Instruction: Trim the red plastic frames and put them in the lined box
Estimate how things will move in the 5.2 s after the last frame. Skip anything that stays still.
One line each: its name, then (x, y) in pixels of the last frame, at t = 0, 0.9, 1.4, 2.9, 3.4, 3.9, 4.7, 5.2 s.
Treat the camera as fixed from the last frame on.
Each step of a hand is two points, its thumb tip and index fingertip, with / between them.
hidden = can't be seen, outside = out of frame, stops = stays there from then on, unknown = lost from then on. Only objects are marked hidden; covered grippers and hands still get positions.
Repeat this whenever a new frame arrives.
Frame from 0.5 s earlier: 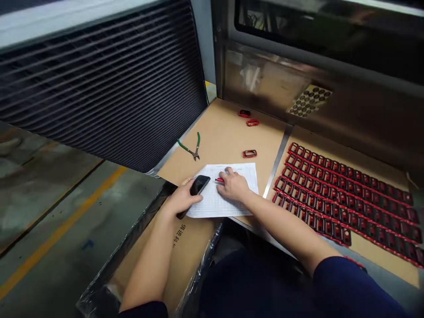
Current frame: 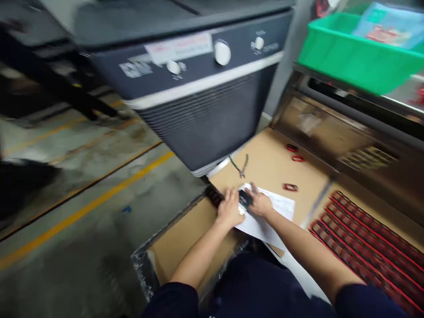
white printed paper form: (264, 217) (263, 209) (263, 207) (259, 204) (257, 200) (253, 197) (256, 193) (254, 194)
red and black pen: (255, 197) (244, 186) (245, 185) (247, 189) (291, 191) (283, 191) (279, 202) (269, 203)
green-handled cutting pliers: (241, 169) (244, 168) (244, 168) (246, 177) stops
left hand: (245, 216)/(240, 192) (246, 218)/(242, 194) (245, 215)/(243, 192) (242, 215)/(242, 195) (234, 210)/(239, 190) stops
right hand: (250, 207)/(246, 191) (243, 189)/(243, 183) (246, 178)/(248, 176) (249, 188)/(251, 183) (283, 185)/(279, 181) (276, 187)/(279, 179) (271, 194)/(271, 192) (261, 195)/(263, 191)

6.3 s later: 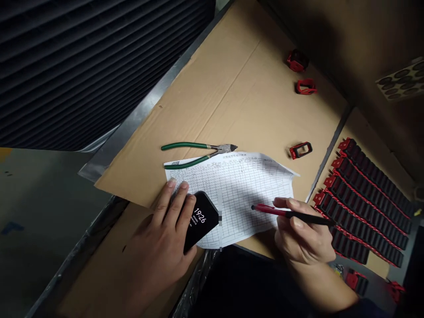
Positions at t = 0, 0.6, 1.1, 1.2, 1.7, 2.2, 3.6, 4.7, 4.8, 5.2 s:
black smartphone: (196, 220) (197, 219) (195, 221) (196, 221) (197, 219) (199, 220) (185, 235) (191, 230) stops
red and black pen: (291, 215) (299, 275) (288, 209) (288, 206) (307, 218) (293, 217) (219, 234) (223, 219) (229, 199) (237, 187)
left hand: (192, 231)/(193, 196) (191, 229)/(198, 192) (191, 229)/(194, 193) (192, 230)/(195, 193) (195, 230)/(197, 191) (194, 229)/(197, 192) (179, 245)/(189, 201) (186, 240)/(189, 199) stops
right hand: (273, 214)/(284, 218) (262, 266)/(268, 236) (278, 211)/(297, 201) (279, 211)/(294, 197) (287, 217)/(303, 223) (278, 212)/(283, 226) (194, 221)/(196, 224) (196, 205)/(198, 209) (204, 188)/(206, 192) (209, 176)/(213, 178)

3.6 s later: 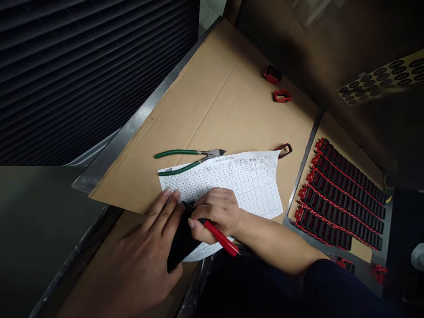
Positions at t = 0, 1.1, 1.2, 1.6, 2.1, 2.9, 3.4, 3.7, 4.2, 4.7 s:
black smartphone: (182, 237) (187, 231) (188, 230) (189, 229) (188, 230) (186, 233) stops
red and black pen: (213, 231) (216, 216) (221, 198) (227, 187) (221, 192) stops
left hand: (177, 248)/(185, 204) (183, 242)/(184, 203) (181, 242)/(184, 203) (181, 241)/(184, 202) (183, 244)/(184, 203) (182, 247)/(182, 204) (179, 248)/(182, 205) stops
right hand: (190, 221)/(192, 223) (191, 206)/(193, 209) (197, 190)/(200, 194) (202, 179)/(205, 181) (196, 183)/(199, 185) stops

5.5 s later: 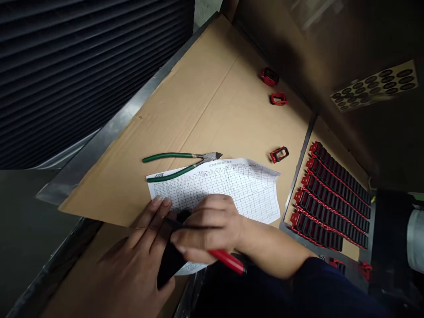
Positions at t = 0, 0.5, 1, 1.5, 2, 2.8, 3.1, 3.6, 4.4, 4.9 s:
black smartphone: (172, 252) (178, 245) stops
red and black pen: (211, 250) (212, 225) (268, 225) (259, 232) (238, 248) (244, 225) (220, 201) (217, 202) stops
right hand: (177, 249)/(175, 249) (190, 226)/(183, 222) (249, 214)/(243, 214) (239, 230)/(234, 234) (216, 250)/(210, 257) (218, 206)/(219, 205) (194, 191)/(197, 196) stops

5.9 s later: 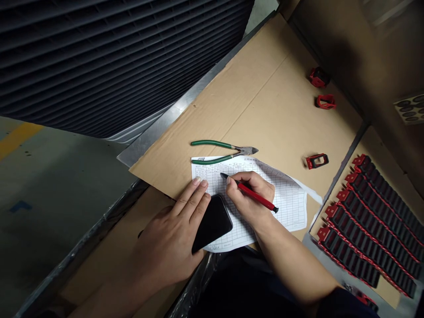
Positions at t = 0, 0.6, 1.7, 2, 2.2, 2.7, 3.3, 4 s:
red and black pen: (250, 193) (251, 192) (252, 194) (251, 193) (250, 192) (253, 193) (259, 190) (325, 172)
right hand: (230, 177)/(231, 182) (231, 178)/(232, 183) (230, 178)/(232, 184) (228, 177)/(230, 183) (228, 176)/(230, 182) (231, 176)/(233, 182) (235, 174)/(237, 180) (330, 159)/(313, 162)

